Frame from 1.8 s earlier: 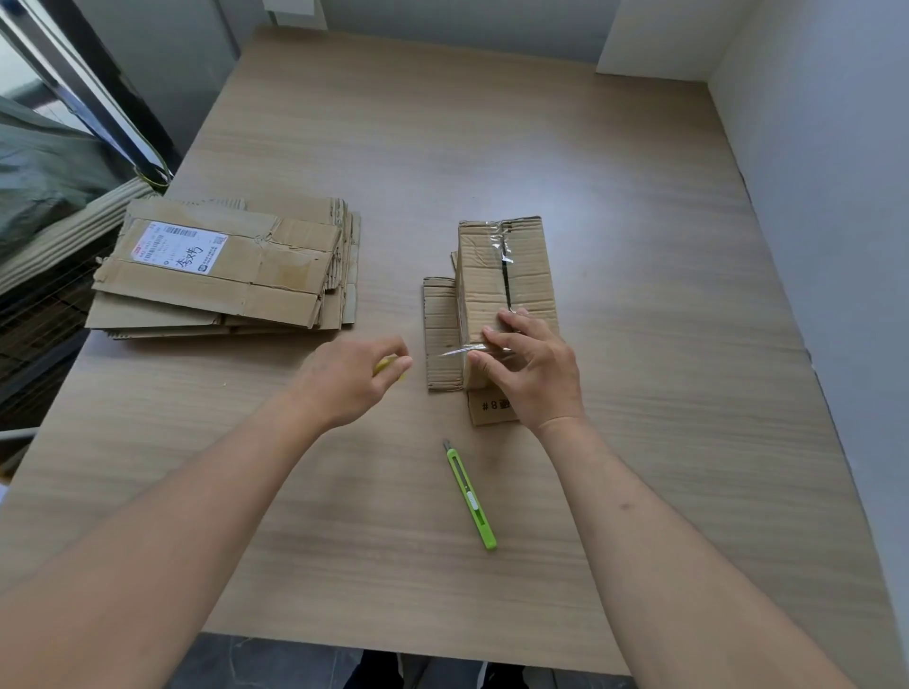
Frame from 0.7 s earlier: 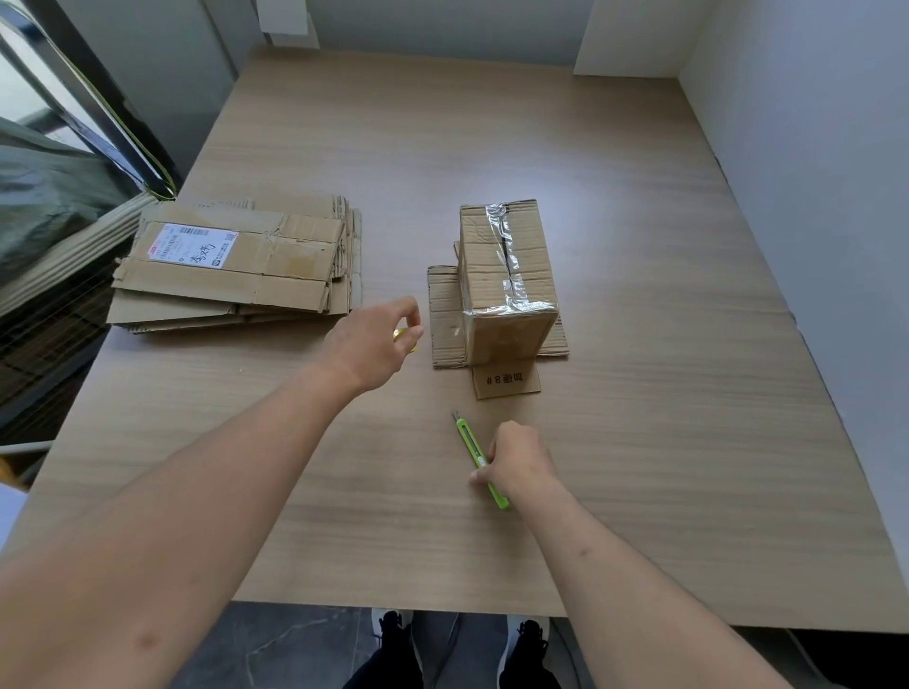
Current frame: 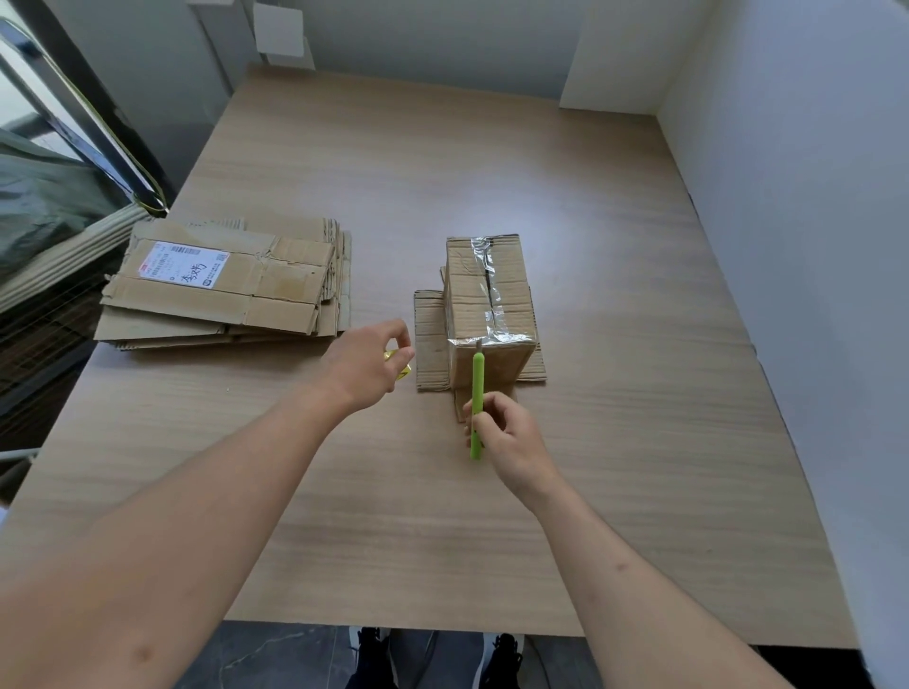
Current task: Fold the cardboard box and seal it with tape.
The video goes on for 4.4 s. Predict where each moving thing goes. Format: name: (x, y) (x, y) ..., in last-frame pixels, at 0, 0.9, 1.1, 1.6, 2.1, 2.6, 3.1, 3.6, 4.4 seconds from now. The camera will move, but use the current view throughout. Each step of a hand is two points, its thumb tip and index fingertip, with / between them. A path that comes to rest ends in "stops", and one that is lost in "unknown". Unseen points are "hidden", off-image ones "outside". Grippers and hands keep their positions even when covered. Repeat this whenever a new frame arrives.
yellow tape roll: (395, 364) (406, 360) (420, 360) (407, 358) (381, 359) (398, 359) (403, 363) (382, 349) (394, 304)
green utility knife: (477, 403) (443, 388) (447, 380) (443, 368) (443, 378) (434, 382) (431, 366) (436, 347) (435, 389)
left hand: (412, 345)/(404, 353) (425, 352)/(418, 356) (437, 349)/(433, 350) (428, 351)/(421, 354) (405, 351)/(396, 358) (422, 353)/(416, 357) (421, 357)/(416, 358) (402, 342)/(398, 345) (425, 292)/(416, 295)
right hand: (477, 419)/(464, 416) (445, 386)/(435, 413) (448, 377)/(447, 404) (445, 373)/(451, 395) (444, 382)/(445, 410) (433, 387)/(439, 410) (433, 374)/(437, 390) (435, 351)/(437, 379) (438, 396)/(444, 411)

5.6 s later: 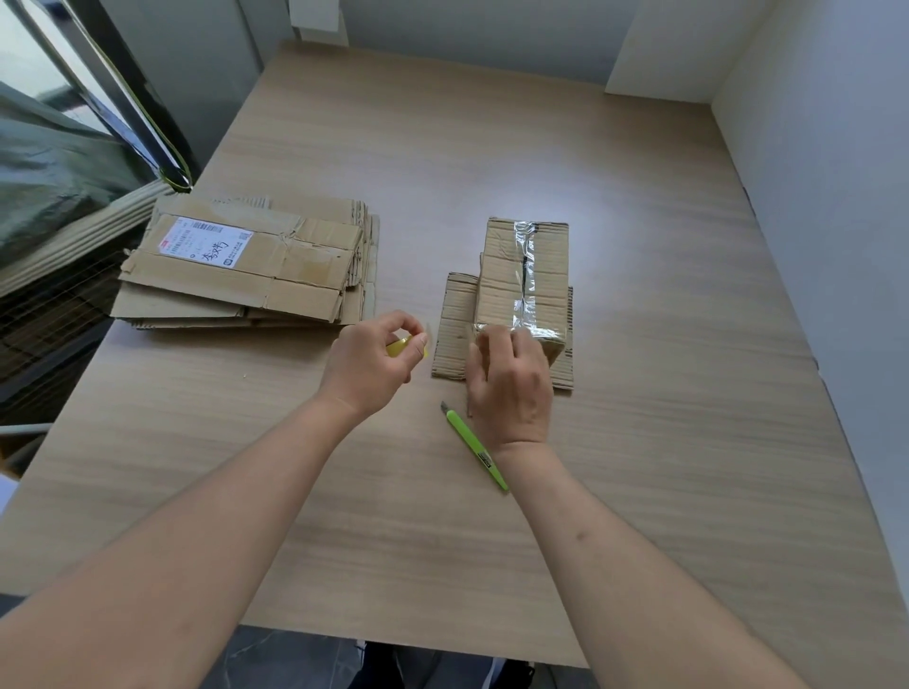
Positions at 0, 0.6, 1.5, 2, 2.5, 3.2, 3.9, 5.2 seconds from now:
small cardboard box: (520, 298) (546, 268) (614, 318) (624, 322) (578, 317) stops
yellow tape roll: (402, 347) (421, 312) (491, 313) (500, 315) (515, 336) (545, 372) (533, 361) (507, 344)
left hand: (424, 334)/(421, 341) (442, 304)/(440, 309) (512, 298)/(509, 304) (518, 298)/(515, 305) (535, 316)/(529, 321) (575, 349)/(567, 352) (561, 370)/(556, 337) (540, 353)/(547, 307)
right hand: (481, 349)/(488, 342) (519, 331)/(527, 308) (551, 309)/(590, 292) (573, 343)/(595, 320) (613, 370)/(576, 325) (579, 363)/(578, 358) (623, 364)/(633, 369) (630, 368)/(631, 356)

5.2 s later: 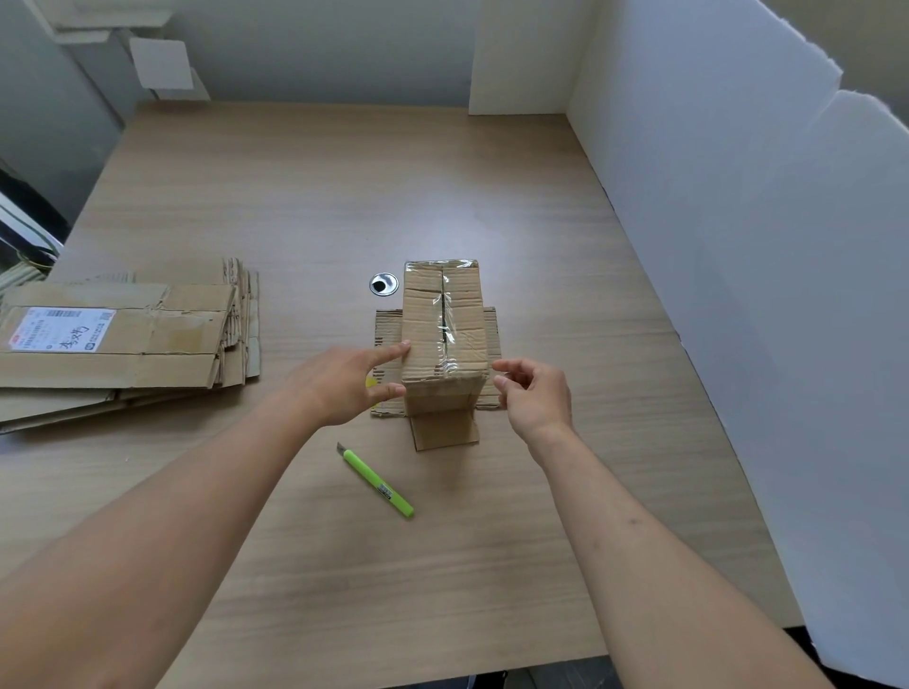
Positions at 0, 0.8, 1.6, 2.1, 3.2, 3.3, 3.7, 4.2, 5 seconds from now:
small cardboard box: (442, 341) (442, 341) (442, 342) (463, 341) (444, 335) (438, 335) (427, 340) (416, 351) (416, 351)
yellow tape roll: (374, 381) (373, 377) (377, 382) (406, 392) (337, 392) (331, 395) (327, 391) (330, 398) (336, 406)
green utility knife: (376, 482) (376, 482) (376, 482) (376, 482) (376, 482) (376, 482) (376, 482) (370, 476) (418, 432)
left hand: (405, 384)/(408, 337) (405, 381)/(409, 340) (408, 383)/(410, 341) (425, 391)/(437, 348) (350, 377)/(348, 380) (344, 378)/(340, 380) (346, 380)/(336, 382) (349, 385)/(340, 389) (356, 394)/(346, 401)
right hand: (494, 380)/(492, 369) (492, 378)/(496, 370) (465, 376)/(464, 372) (444, 376)/(455, 334) (406, 371)/(431, 325) (398, 371)/(425, 326) (394, 377)/(404, 362) (366, 500)/(393, 481) (411, 455)/(420, 455)

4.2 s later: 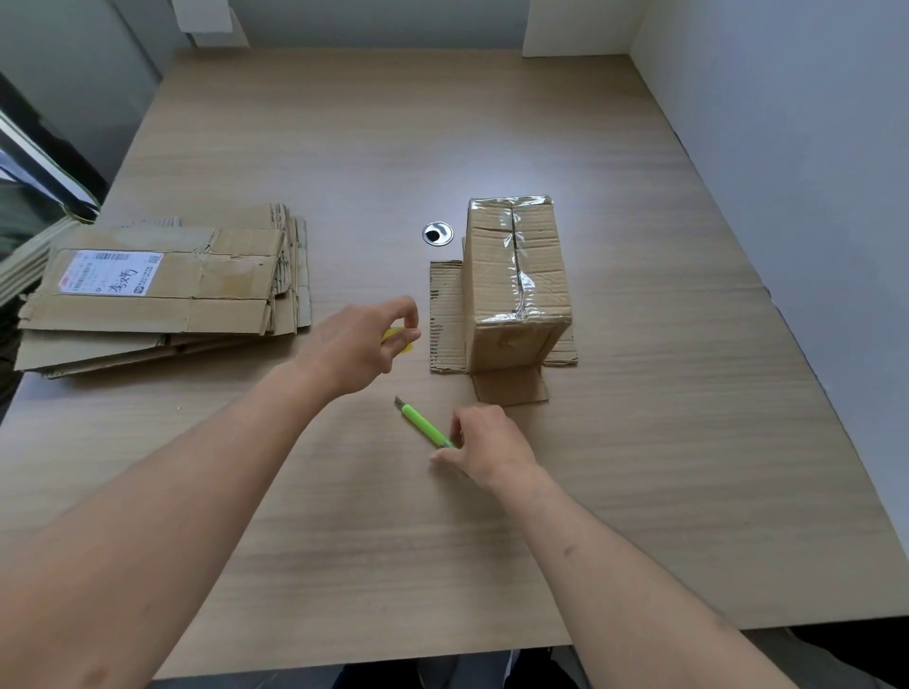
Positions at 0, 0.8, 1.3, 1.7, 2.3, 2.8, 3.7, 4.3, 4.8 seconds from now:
yellow tape roll: (396, 341) (405, 348) (417, 345) (435, 345) (401, 345) (416, 342) (400, 332) (420, 337) (397, 309)
green utility knife: (432, 432) (497, 378) (454, 366) (458, 369) (451, 368) (450, 362) (459, 377) (453, 368) (464, 392)
left hand: (416, 328)/(407, 332) (427, 335)/(416, 342) (434, 337)/(426, 343) (448, 341)/(442, 341) (423, 336)/(415, 341) (439, 337)/(432, 343) (422, 326)/(416, 331) (442, 336)/(438, 339) (422, 304)/(417, 310)
right hand: (430, 456)/(456, 438) (490, 403)/(500, 403) (457, 392)/(469, 387) (461, 391)/(472, 387) (453, 399)/(463, 391) (459, 395)/(463, 386) (453, 397)/(463, 400) (452, 385)/(464, 388) (463, 411)/(477, 414)

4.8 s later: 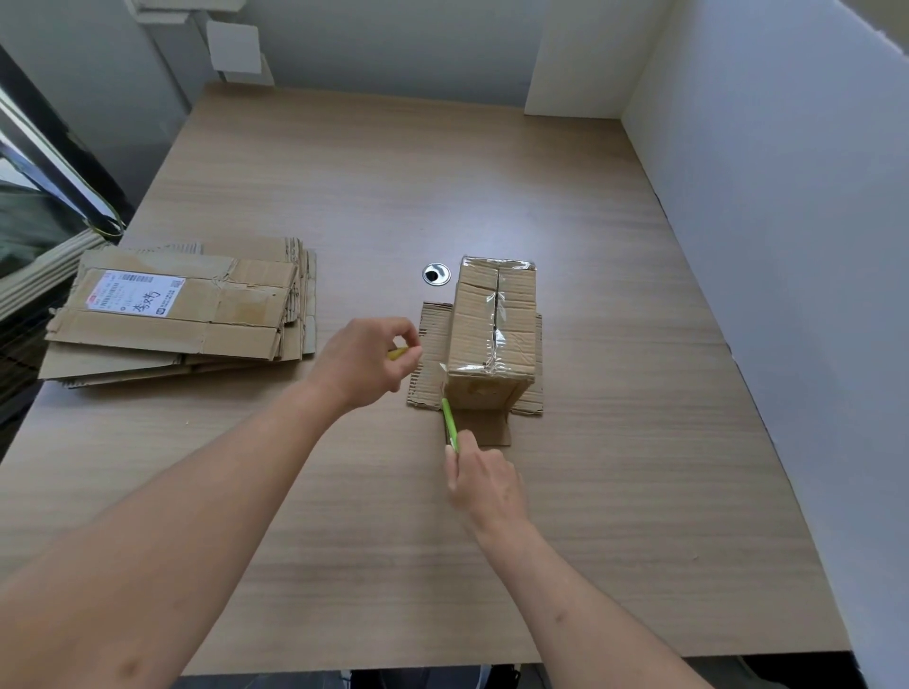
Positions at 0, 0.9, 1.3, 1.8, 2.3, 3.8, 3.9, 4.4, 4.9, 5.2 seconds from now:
yellow tape roll: (398, 352) (369, 418) (374, 414) (382, 387) (389, 377) (388, 347) (386, 350) (381, 347) (383, 370) (378, 378)
green utility knife: (450, 428) (427, 470) (438, 476) stops
left hand: (419, 349)/(415, 354) (385, 408)/(380, 415) (388, 401)/(383, 404) (400, 371)/(394, 376) (404, 354)/(401, 356) (418, 354)/(405, 354) (418, 357)/(405, 357) (416, 351)/(402, 352) (407, 363)/(395, 362) (392, 375)/(389, 300)
right hand: (449, 444)/(461, 447) (428, 480)/(450, 474) (439, 418)/(445, 424) (441, 364)/(469, 348) (437, 348)/(418, 343) (415, 365)/(427, 362) (411, 368)/(430, 363) (412, 358)/(432, 357) (417, 363)/(417, 365) (408, 368)/(410, 372)

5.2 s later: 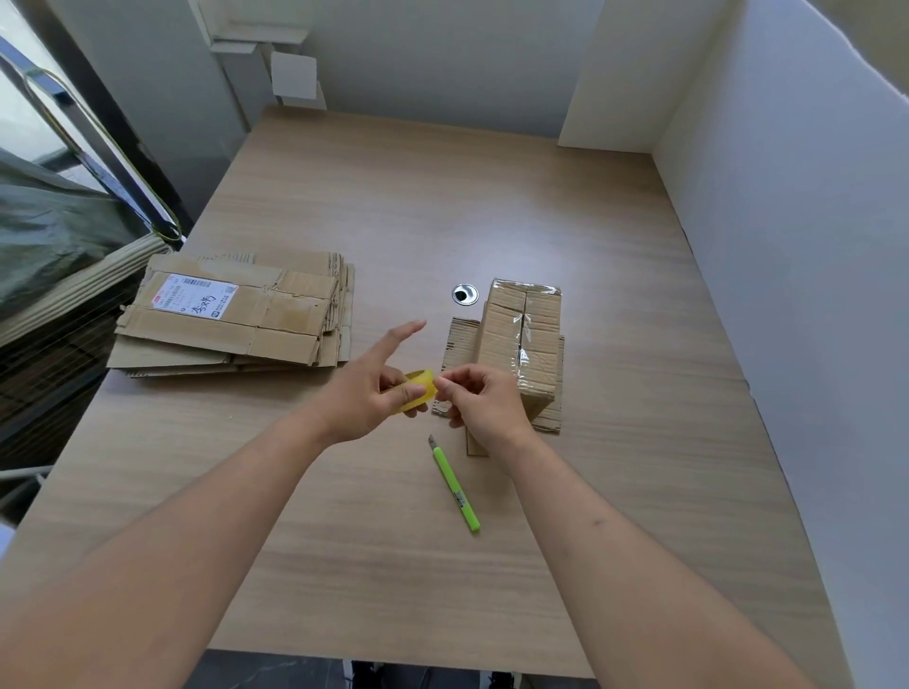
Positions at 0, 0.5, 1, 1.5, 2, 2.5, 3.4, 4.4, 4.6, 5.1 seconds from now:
small cardboard box: (517, 352) (517, 352) (517, 352) (517, 352) (520, 354) (517, 353) (520, 356) (525, 358) (524, 357) (536, 349)
yellow tape roll: (411, 391) (379, 413) (347, 430) (339, 429) stops
left hand: (425, 389)/(426, 321) (385, 437)/(399, 404) (362, 461)/(377, 436) (412, 405)/(417, 383) (500, 388)/(506, 348) (485, 397)/(504, 359) (508, 415)/(516, 366) (545, 400)/(548, 380) (530, 396)/(549, 374) (513, 361)/(531, 340)
right hand: (439, 384)/(440, 388) (401, 423)/(403, 417) (407, 434)/(420, 441) (437, 410)/(442, 412) (526, 396)/(535, 379) (557, 397)/(548, 376) (572, 393)/(570, 375) (550, 403)/(568, 387) (550, 409)/(569, 388) (613, 383)/(599, 345)

